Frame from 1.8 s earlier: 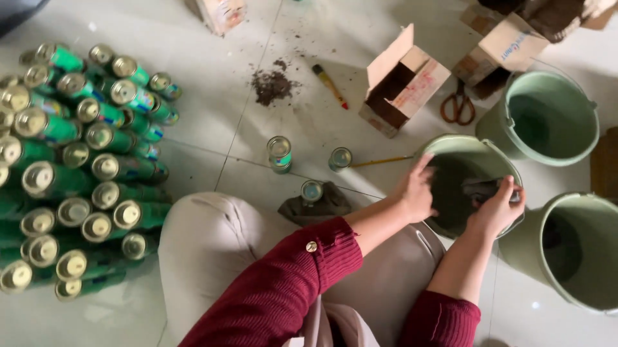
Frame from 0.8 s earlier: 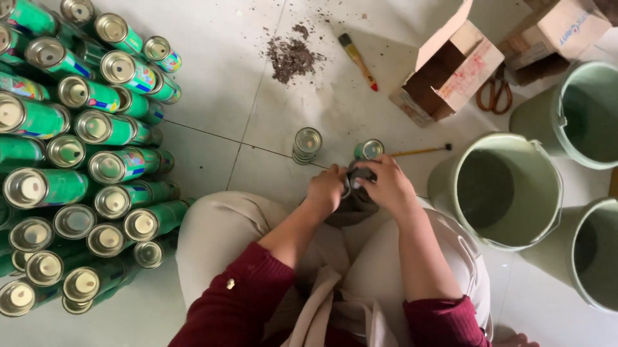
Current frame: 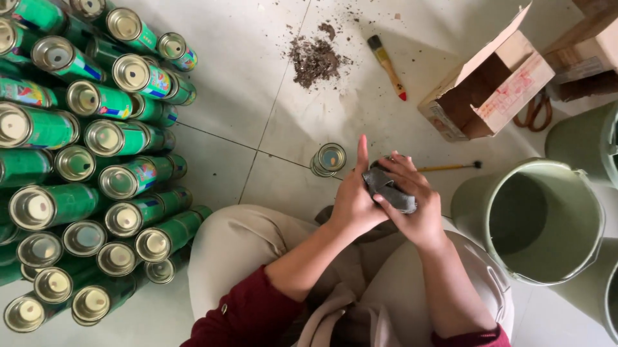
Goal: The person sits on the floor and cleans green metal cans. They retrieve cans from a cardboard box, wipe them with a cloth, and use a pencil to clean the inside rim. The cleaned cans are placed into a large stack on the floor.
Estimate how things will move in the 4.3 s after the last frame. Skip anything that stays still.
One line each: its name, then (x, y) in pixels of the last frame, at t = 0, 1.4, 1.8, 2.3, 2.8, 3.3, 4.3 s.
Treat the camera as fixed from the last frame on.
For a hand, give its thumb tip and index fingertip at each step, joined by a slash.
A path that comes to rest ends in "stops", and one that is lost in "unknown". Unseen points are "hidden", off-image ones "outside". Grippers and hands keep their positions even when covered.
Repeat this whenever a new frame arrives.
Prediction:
dark grey wet cloth: (390, 189) (423, 170) (415, 169) (416, 170) (424, 201) (461, 193) (385, 178)
small green metal can: (375, 188) (398, 189) (393, 190) (390, 192) (393, 211) (390, 193) (405, 199)
left hand: (403, 205)/(357, 138) (406, 212)/(401, 171) (386, 172)/(371, 157) (410, 213)/(390, 182) (406, 243)/(405, 208) (408, 218)/(405, 177) (407, 217)/(411, 176)
right hand: (371, 195)/(382, 178) (422, 184)/(419, 183) (431, 180)/(399, 170) (418, 179)/(430, 167) (407, 208)/(417, 201) (456, 185)/(453, 171) (424, 171)/(397, 177)

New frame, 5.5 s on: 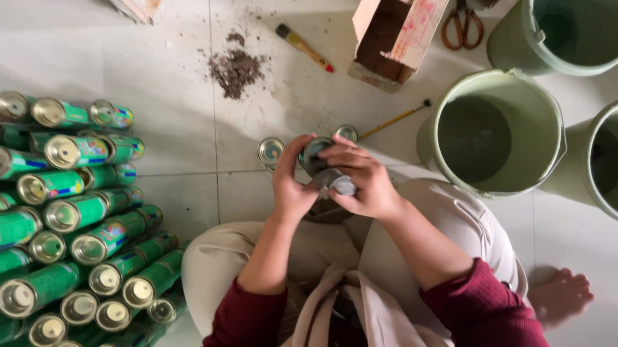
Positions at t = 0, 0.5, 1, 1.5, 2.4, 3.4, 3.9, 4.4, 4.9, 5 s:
dark grey wet cloth: (333, 177) (317, 152) (337, 178) (312, 170) (310, 206) hidden hidden hidden hidden hidden
light grey-brown cloth: (326, 210) (326, 210) (326, 210) (326, 210) (340, 201) (324, 166) (311, 180) (323, 136) (342, 170) (345, 179)
small green metal can: (317, 156) (302, 151) (291, 143) (300, 142) (324, 173) (340, 168) (323, 186) (331, 171) (334, 194) (333, 198)
left hand: (333, 168)/(309, 137) (296, 152)/(306, 133) (271, 147)/(288, 134) (282, 153)/(309, 144) (318, 166)/(321, 171) (337, 158)/(350, 167) (334, 164)/(345, 172) (322, 159)/(339, 162) (326, 176)/(336, 179) (321, 171)/(340, 177)
right hand: (324, 194)/(330, 176) (322, 179)/(324, 142) (344, 169)/(328, 169) (323, 178)/(316, 159) (341, 183)/(339, 178) (356, 200)/(346, 145) (318, 177)/(314, 171) (347, 150)/(339, 123) (338, 164)/(343, 180) (345, 166)/(350, 183)

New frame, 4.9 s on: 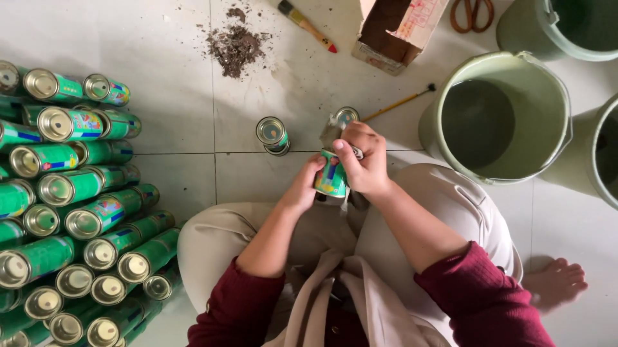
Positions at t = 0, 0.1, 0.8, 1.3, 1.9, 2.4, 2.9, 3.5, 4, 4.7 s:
light grey-brown cloth: (342, 147) (345, 156) (373, 158) (345, 129) (324, 165) (361, 156) (327, 169) (354, 161) (360, 145) (340, 127)
small green metal can: (333, 175) (331, 178) (368, 158) (345, 150) (311, 160) (356, 135) (332, 140) (337, 137) (339, 143) (323, 148)
left hand: (325, 157)/(335, 160) (320, 150)/(340, 157) (346, 161)/(322, 116) (338, 156)/(331, 130) (303, 132)/(329, 130) (356, 162)/(345, 129) (325, 142)/(332, 143) (328, 137)/(346, 144) (351, 163)/(326, 125) (342, 160)/(315, 122)
right hand: (337, 141)/(342, 159) (345, 143)/(350, 162) (380, 97)/(371, 138) (371, 103)/(353, 110) (325, 159)/(307, 123) (385, 102)/(364, 106) (350, 125)/(329, 112) (384, 110)/(365, 114) (400, 96)/(377, 103) (349, 121)/(337, 102)

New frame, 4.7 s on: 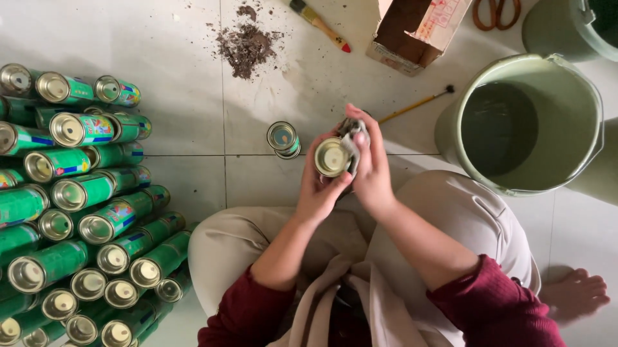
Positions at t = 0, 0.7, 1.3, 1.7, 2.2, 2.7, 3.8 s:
dark grey wet cloth: hidden hidden hidden (315, 231) (315, 231) (315, 231) (332, 190)
light grey-brown cloth: (352, 140) (363, 193) (281, 275) outside outside (201, 330) (401, 182)
small green metal can: (333, 157) (335, 168) (306, 225) outside (184, 327) (166, 335) (185, 316)
left hand: (354, 174)/(327, 132) (359, 192)/(334, 142) (295, 255)/(270, 230) outside (192, 345)/(156, 344) outside (306, 146)/(276, 123)
right hand: (363, 135)/(351, 114) (347, 146)/(345, 129) (267, 287)/(265, 287) outside outside/(171, 311) (182, 309)/(183, 295) (343, 179)/(338, 169)

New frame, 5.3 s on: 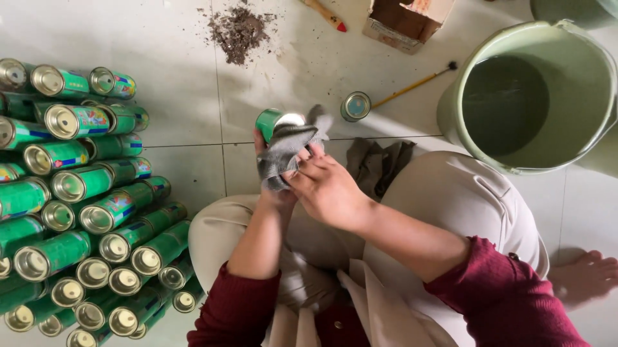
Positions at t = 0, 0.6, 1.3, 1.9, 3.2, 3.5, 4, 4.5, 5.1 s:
dark grey wet cloth: (290, 149) (301, 125) (352, 131) (349, 142) (337, 140) (347, 155) (336, 136) (293, 185) (293, 185)
light grey-brown cloth: (379, 162) (379, 162) (379, 162) (379, 162) (379, 162) (379, 162) (379, 162) (379, 162) (368, 176)
small green metal can: (277, 126) (316, 164) (333, 131) (338, 132) (318, 155) (314, 154) (330, 170) (276, 131) (291, 133)
left hand: (266, 131)/(294, 119) (290, 132)/(317, 125) (338, 153)/(338, 138) (331, 150)/(330, 123) (314, 156)/(326, 143) (300, 132)/(322, 134) (324, 174)/(311, 116) (273, 127)/(260, 107) (286, 120)/(288, 112)
right hand: (290, 183)/(287, 176) (321, 120)/(303, 117) (359, 97)/(360, 123) (346, 138)/(355, 135) (332, 150)/(325, 128) (330, 157)/(326, 153) (324, 123)/(330, 146) (314, 136)/(323, 151) (368, 164)/(396, 162)

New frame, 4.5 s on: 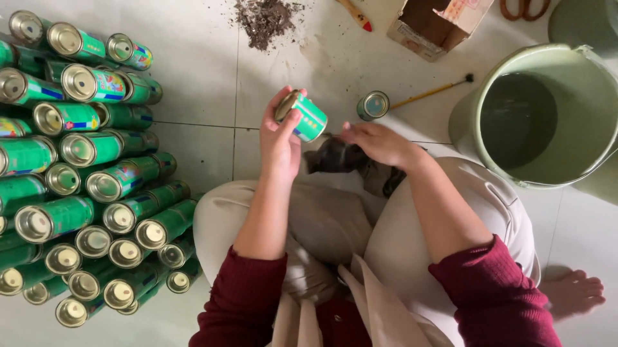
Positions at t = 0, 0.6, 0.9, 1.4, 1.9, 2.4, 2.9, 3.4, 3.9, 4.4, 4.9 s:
light grey-brown cloth: (384, 177) (390, 168) (376, 131) (337, 152) (352, 130) (372, 110) (371, 152) (367, 146) (227, 313) outside outside
small green metal can: (301, 117) (315, 121) (335, 139) (334, 143) (349, 151) (312, 114) (356, 151) (340, 139) (217, 316) outside outside
left hand: (300, 112)/(288, 91) (313, 107)/(313, 99) (334, 115)/(345, 121) (321, 127)/(340, 122) (333, 124)/(349, 138) (309, 111)/(302, 93) (362, 188)/(360, 116) (341, 149)/(326, 112) outside/(199, 297) outside outside
right hand: (340, 125)/(342, 143) (387, 159)/(414, 160) (413, 116)/(418, 85) (333, 132)/(330, 123) (364, 105)/(363, 114) (420, 97)/(379, 80) (379, 97)/(355, 106) (363, 102)/(365, 129) (258, 327)/(247, 293) outside outside

